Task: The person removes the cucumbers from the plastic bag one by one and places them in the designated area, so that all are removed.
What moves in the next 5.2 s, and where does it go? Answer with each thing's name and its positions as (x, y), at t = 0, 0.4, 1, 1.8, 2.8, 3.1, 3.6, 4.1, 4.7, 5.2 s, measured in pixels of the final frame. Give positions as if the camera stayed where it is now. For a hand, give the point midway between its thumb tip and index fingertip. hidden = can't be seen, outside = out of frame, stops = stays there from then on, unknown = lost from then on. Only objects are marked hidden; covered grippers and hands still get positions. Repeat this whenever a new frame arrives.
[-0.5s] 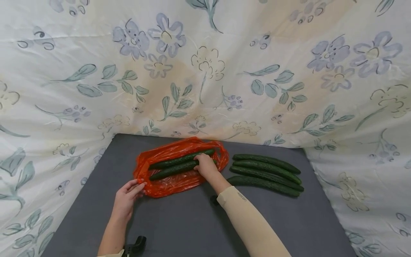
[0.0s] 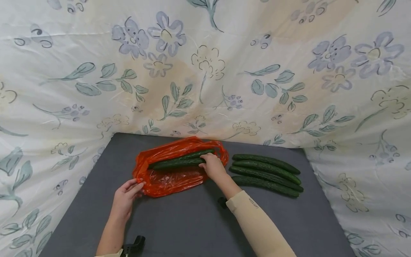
long green cucumber: (180, 163) (189, 162) (216, 163) (249, 177) (260, 192) stops
long green cucumber: (183, 157) (183, 157) (183, 157) (183, 157) (183, 157) (183, 157) (183, 157) (183, 157) (183, 157) (182, 170)
right hand: (200, 161) (210, 160) (233, 164) (266, 180) (274, 195) (269, 189) (241, 170) (220, 158) (202, 157) (200, 163)

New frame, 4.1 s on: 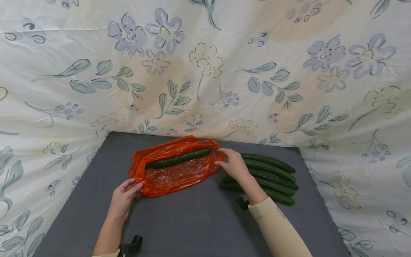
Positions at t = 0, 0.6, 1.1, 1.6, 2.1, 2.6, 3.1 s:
long green cucumber: (178, 159) (178, 159) (179, 169) (180, 169) (185, 166) (202, 166) (224, 174)
right hand: (217, 157) (199, 156) (197, 162) (197, 163) (206, 161) (223, 166) (243, 175)

